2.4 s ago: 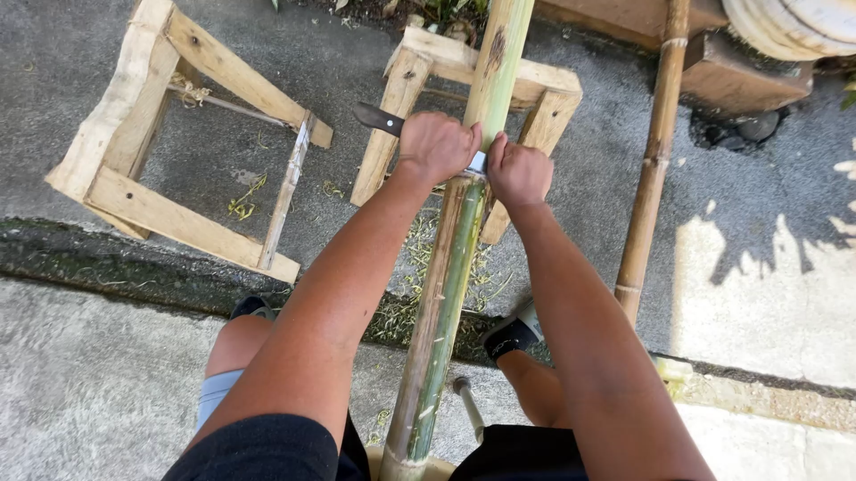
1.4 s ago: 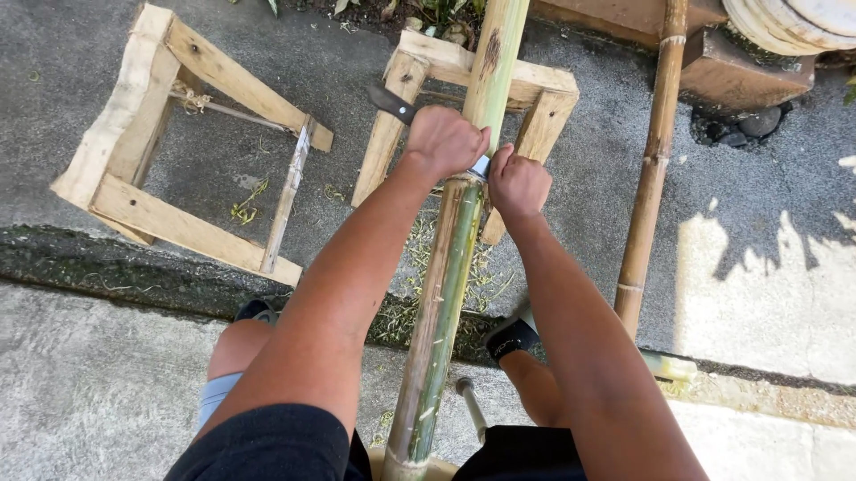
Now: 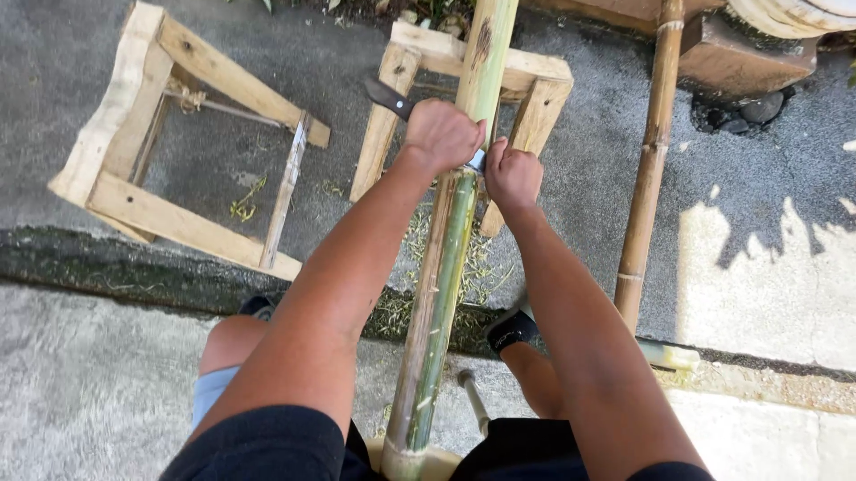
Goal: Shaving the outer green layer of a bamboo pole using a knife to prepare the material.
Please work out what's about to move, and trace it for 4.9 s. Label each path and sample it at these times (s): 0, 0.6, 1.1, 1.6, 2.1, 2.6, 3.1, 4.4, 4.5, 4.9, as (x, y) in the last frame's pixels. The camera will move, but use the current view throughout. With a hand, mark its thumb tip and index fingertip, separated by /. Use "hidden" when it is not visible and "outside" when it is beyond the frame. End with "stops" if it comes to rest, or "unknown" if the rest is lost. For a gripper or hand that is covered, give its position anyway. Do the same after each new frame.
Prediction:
knife with dark wooden handle: (451, 142) (448, 147) (448, 144) (448, 154) (445, 151) (441, 155) (433, 180) (415, 216) (410, 223) (401, 260)
left hand: (485, 125)/(449, 153) (483, 129)/(445, 160) (482, 128)/(445, 155) (484, 138)/(448, 162) (483, 133)/(445, 161) (476, 135)/(442, 165) (468, 160)/(439, 184) (451, 197)/(414, 222) (448, 206)/(412, 230) (439, 243)/(406, 264)
right hand: (499, 137)/(497, 170) (498, 143)/(499, 176) (499, 136)/(498, 170) (499, 150)/(498, 187) (500, 142)/(498, 176) (495, 143)/(495, 178) (486, 171)/(486, 202) (472, 207)/(468, 237) (469, 214)/(466, 247) (462, 252)/(456, 281)

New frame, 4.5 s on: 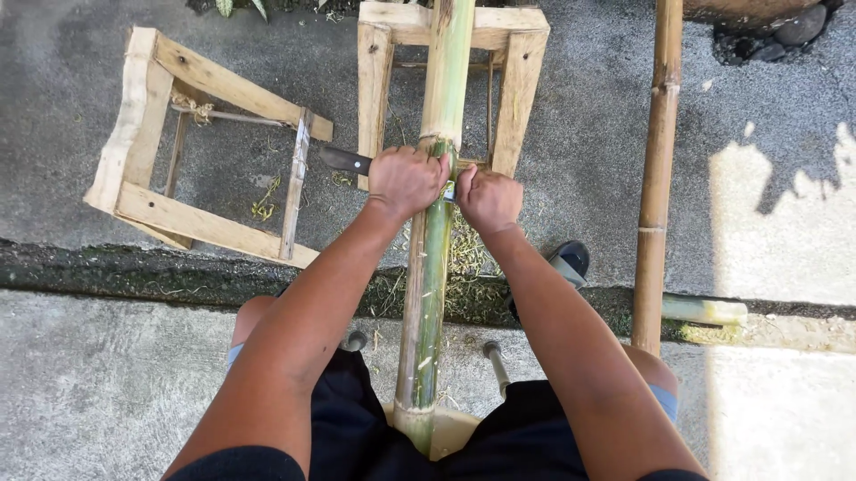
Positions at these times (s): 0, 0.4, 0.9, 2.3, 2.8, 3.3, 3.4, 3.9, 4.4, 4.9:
knife with dark wooden handle: (413, 180) (408, 215) (409, 243) (398, 384) (395, 232) (417, 108) (419, 105) (413, 114) (400, 203) (406, 330)
left hand: (447, 157)/(416, 187) (441, 194)/(414, 219) (439, 219)/(412, 244) (423, 358)/(403, 375) (432, 208)/(393, 240) (450, 82)/(415, 122) (454, 82)/(416, 119) (446, 93)/(411, 129) (430, 183)/(397, 212) (430, 307)/(404, 328)
right hand: (468, 163)/(471, 197) (465, 200)/(465, 231) (464, 226)/(465, 254) (444, 362)/(454, 385) (452, 201)/(457, 239) (479, 82)/(479, 123) (479, 83)/(479, 122) (475, 96)/(474, 131) (456, 182)/(459, 216) (455, 311)/(461, 338)

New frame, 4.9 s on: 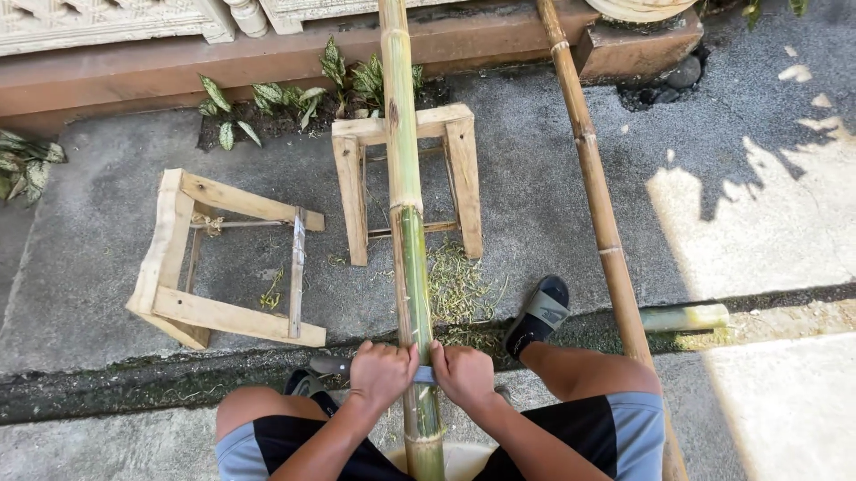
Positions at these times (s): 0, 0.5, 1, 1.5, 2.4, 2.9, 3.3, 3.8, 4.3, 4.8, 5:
knife with dark wooden handle: (396, 371) (390, 221) (388, 200) (390, 199) (389, 198) (391, 197) (391, 192) (386, 199) (384, 212) (387, 194) (385, 193)
left hand: (413, 347)/(395, 373) (413, 203)/(387, 227) (414, 184)/(389, 207) (414, 185)/(387, 208) (410, 182)/(386, 207) (414, 182)/(386, 207) (416, 181)/(385, 204) (411, 186)/(384, 210) (409, 197)/(382, 224) (412, 182)/(381, 205) (411, 182)/(381, 204)
right hand: (434, 343)/(446, 370) (428, 196)/(435, 225) (432, 185)/(433, 217) (433, 185)/(433, 215) (430, 182)/(433, 213) (433, 183)/(434, 215) (434, 185)/(435, 216) (428, 191)/(431, 220) (425, 200)/(430, 228) (431, 187)/(431, 220) (430, 188)/(432, 218)

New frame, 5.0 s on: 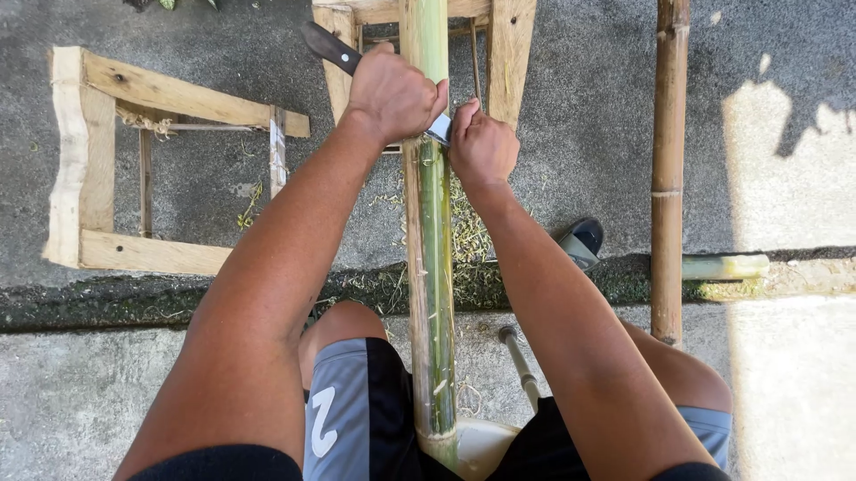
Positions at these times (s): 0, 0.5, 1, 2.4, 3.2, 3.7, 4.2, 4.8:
knife with dark wooden handle: (407, 103) (406, 118) (396, 147) (386, 177) (388, 259) (384, 327) (389, 407) (376, 198)
left hand: (445, 90)/(401, 120) (441, 99)/(400, 134) (432, 135)/(392, 171) (423, 157)/(385, 192) (421, 237)/(390, 266) (415, 306)/(387, 326) (415, 380)/(392, 397) (409, 174)/(376, 207)
right hand: (472, 101)/(467, 143) (465, 103)/(463, 147) (455, 139)/(456, 179) (446, 161)/(447, 197) (444, 239)/(445, 267) (439, 303)/(440, 324) (438, 378)/(443, 397) (435, 171)/(442, 210)

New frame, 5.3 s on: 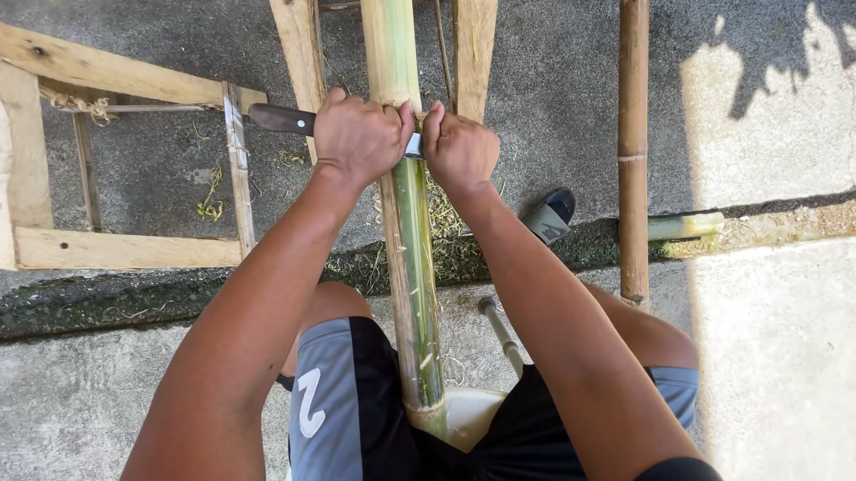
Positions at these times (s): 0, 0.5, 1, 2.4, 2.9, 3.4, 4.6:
knife with dark wooden handle: (372, 136) (368, 142) (373, 162) (388, 297) (397, 340) (413, 300) (480, 195)
green bamboo pole: (396, 110) (396, 110) (396, 110) (396, 110) (396, 110) (374, 106) (370, 107)
left hand: (408, 109)/(375, 149) (404, 109)/(377, 147) (405, 133)/(378, 167) (416, 270)/(393, 292) (424, 314)/(400, 334) (448, 330)/(432, 312) (406, 311)/(375, 265)
right hand: (434, 106)/(436, 142) (432, 109)/(435, 148) (433, 129)/(436, 165) (439, 264)/(442, 289) (442, 311)/(447, 329) (448, 301)/(453, 323) (490, 221)/(475, 253)

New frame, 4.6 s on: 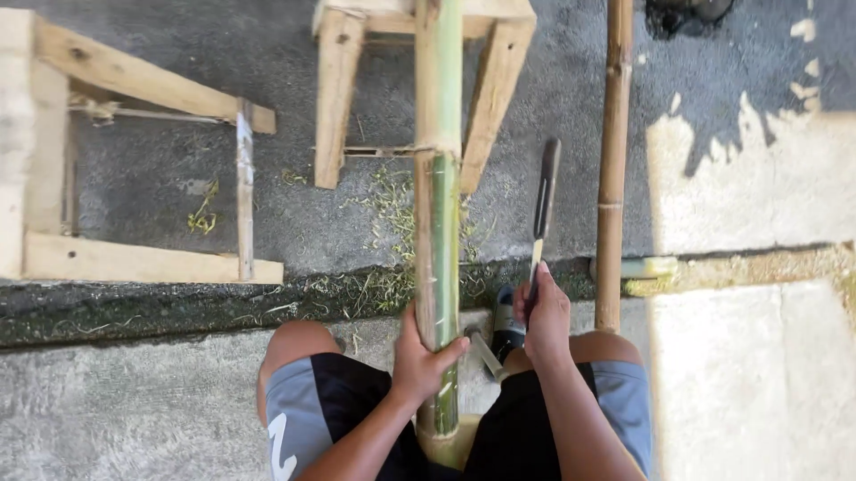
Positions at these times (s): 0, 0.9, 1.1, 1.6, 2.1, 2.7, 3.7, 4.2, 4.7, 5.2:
knife with dark wooden handle: (539, 242) (551, 294) (545, 309) (486, 276) (473, 146) (472, 144) (486, 140) (492, 139) stops
green bamboo pole: (437, 152) (452, 167) (455, 169) (485, 177) stops
left hand: (466, 340)/(429, 295) (474, 352)/(444, 314) (474, 350)/(448, 316) (545, 289)/(502, 274) (518, 147)/(466, 155) (511, 136)/(466, 160) (524, 134)/(479, 153) (531, 140)/(484, 149) stops
right hand: (546, 265)/(530, 292) (565, 321)/(543, 341) (561, 336)/(539, 356) (531, 283)/(514, 304) (524, 139)/(511, 173) (521, 139)/(511, 170) (537, 140)/(520, 179) (542, 149)/(521, 179) (546, 157)/(522, 188) (544, 158)/(521, 188)

